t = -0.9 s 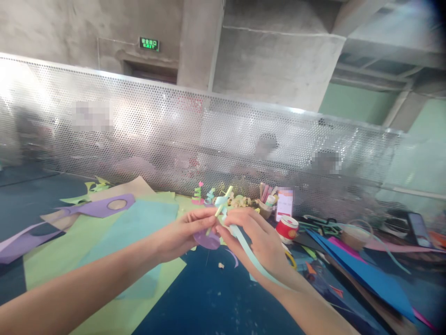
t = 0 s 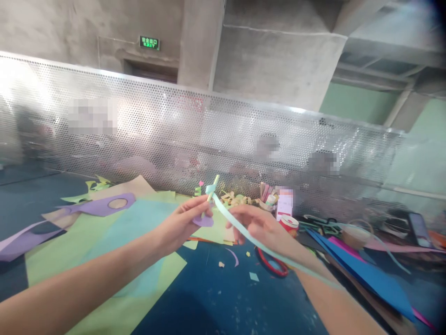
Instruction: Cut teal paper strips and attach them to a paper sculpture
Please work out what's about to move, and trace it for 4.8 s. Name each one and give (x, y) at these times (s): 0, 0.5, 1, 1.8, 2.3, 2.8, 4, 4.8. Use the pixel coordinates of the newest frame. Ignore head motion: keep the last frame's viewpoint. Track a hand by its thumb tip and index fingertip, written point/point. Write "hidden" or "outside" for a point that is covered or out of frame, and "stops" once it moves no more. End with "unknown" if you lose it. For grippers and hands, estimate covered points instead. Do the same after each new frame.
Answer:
paper sculpture with yellow-green stem and purple base: (208, 200) (217, 221) (221, 225) (218, 226) (216, 247) (235, 252) (222, 214) (224, 219)
long teal paper strip: (259, 245) (239, 239) (244, 243) (229, 247) (216, 274) (240, 245) (245, 211) (251, 219)
left hand: (208, 204)/(215, 205) (219, 220)/(219, 231) (222, 227)/(226, 233) (221, 227)/(221, 226) (227, 256)/(225, 256) (232, 258)/(235, 253) (222, 228)/(225, 230) (222, 233)/(227, 236)
right hand: (243, 226)/(225, 224) (245, 203)/(237, 194) (238, 215)/(237, 207) (235, 240)/(220, 238) (235, 244)/(227, 245) (235, 228)/(230, 225) (249, 207)/(250, 204) (246, 232)/(238, 221)

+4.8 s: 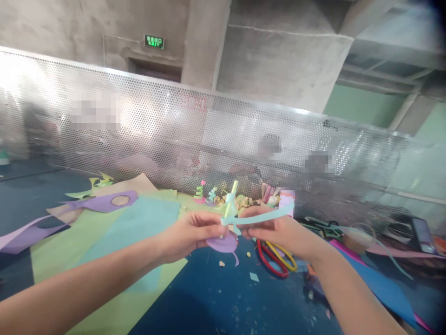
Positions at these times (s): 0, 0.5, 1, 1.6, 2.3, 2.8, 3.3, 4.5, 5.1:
paper sculpture with yellow-green stem and purple base: (227, 218) (238, 250) (238, 251) (235, 246) (226, 216) (226, 216) (226, 218) (226, 213) (228, 210)
long teal paper strip: (254, 219) (274, 270) (288, 286) (288, 284) (277, 250) (272, 258) (273, 265) (274, 259) (266, 237)
left hand: (225, 232)/(230, 235) (235, 268)/(239, 273) (235, 269)/(240, 272) (233, 261)/(237, 266) (223, 229)/(232, 227) (223, 227)/(229, 224) (224, 229)/(227, 221) (223, 226)/(229, 223) (226, 222)/(230, 220)
right hand: (248, 231)/(241, 220) (246, 227)/(238, 220) (246, 221)/(237, 211) (247, 223)/(233, 218) (242, 243)/(239, 220) (244, 242)/(236, 234) (245, 241)/(236, 236) (248, 240)/(241, 237) (260, 213)/(259, 213)

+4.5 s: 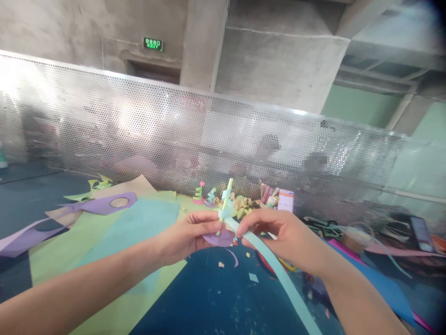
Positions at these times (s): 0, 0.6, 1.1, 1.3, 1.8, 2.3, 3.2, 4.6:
paper sculpture with yellow-green stem and purple base: (224, 214) (225, 211) (218, 207) (220, 207) (230, 220) (230, 220) (233, 219) (229, 218)
long teal paper strip: (270, 259) (263, 237) (241, 217) (240, 217) (234, 214) (235, 214) (256, 236) (241, 225)
dark blue hot glue gun: (316, 289) (316, 289) (316, 289) (316, 289) (316, 289) (316, 289) (316, 289) (347, 282)
left hand: (221, 227)/(227, 224) (223, 223)/(228, 221) (219, 217)/(223, 212) (220, 219)/(226, 212) (228, 232)/(235, 225) (229, 231)/(235, 226) (232, 233)/(238, 226) (227, 231)/(230, 224)
right hand: (245, 240)/(238, 237) (257, 214)/(256, 214) (255, 210)/(251, 210) (254, 209)/(246, 211) (236, 226)/(236, 230) (237, 224)/(237, 231) (276, 201)/(267, 198) (316, 296)/(301, 287)

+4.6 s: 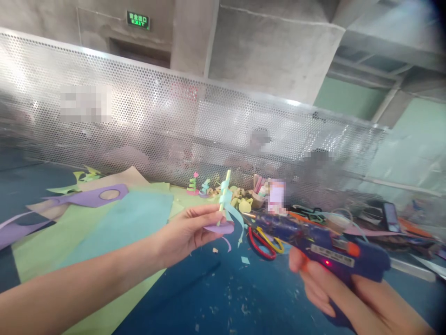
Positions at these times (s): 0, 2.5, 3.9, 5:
paper sculpture with yellow-green stem and purple base: (223, 205) (228, 215) (231, 219) (233, 221)
long teal paper strip: (234, 211) (238, 224) (234, 210) (236, 213)
dark blue hot glue gun: (330, 255) hidden (331, 280) (331, 280)
left hand: (221, 217)/(224, 211) (225, 226)/(229, 226) (230, 228)/(238, 223) (232, 230)/(236, 234)

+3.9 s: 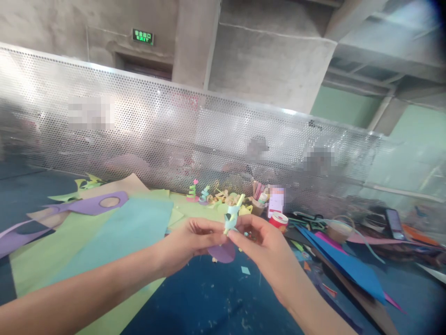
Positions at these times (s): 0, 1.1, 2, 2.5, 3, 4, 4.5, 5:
paper sculpture with yellow-green stem and purple base: (229, 228) (231, 230) (220, 213) (220, 219) (225, 234) (232, 274) (219, 227) (222, 223)
long teal paper strip: (232, 219) (233, 222) (239, 232) (244, 246) (223, 273) (224, 229) (245, 217) (236, 226)
left hand: (228, 237)/(236, 233) (230, 240)/(234, 243) (218, 222)/(220, 223) (217, 229)/(218, 225) (219, 245)/(219, 241) (218, 258)/(223, 228) (218, 238)/(217, 214) (218, 242)/(222, 221)
right hand: (231, 231)/(232, 226) (229, 233)/(230, 231) (246, 220)/(240, 224) (255, 249)/(245, 252) (234, 263)/(223, 269) (219, 240)/(222, 236) (233, 216)/(232, 219) (232, 226)/(230, 229)

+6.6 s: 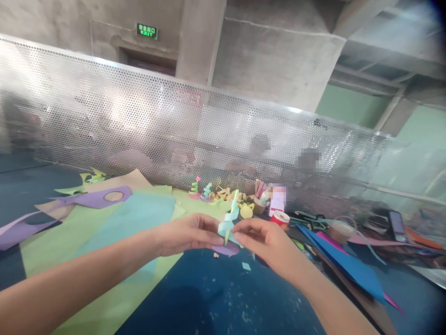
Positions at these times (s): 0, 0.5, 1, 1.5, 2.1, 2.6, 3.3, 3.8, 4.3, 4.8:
paper sculpture with yellow-green stem and purple base: (229, 226) (229, 225) (232, 231) (234, 229) (235, 222) (231, 215) (233, 222) (233, 219) stops
left hand: (225, 243)/(233, 236) (225, 243)/(232, 237) (224, 237)/(227, 234) (225, 233)/(226, 241) (233, 239)/(231, 231) (230, 232)/(230, 230) (232, 239)/(233, 229) (232, 237)/(233, 230) (231, 236)/(233, 228) (231, 237)/(237, 223)
right hand: (235, 236)/(231, 234) (238, 234)/(233, 233) (237, 237)/(232, 235) (234, 238)/(232, 238) (233, 229)/(236, 234) (238, 231)/(235, 230) (238, 234)/(234, 230) (240, 232)/(245, 230) (239, 234)/(235, 231) (242, 236)/(238, 233)

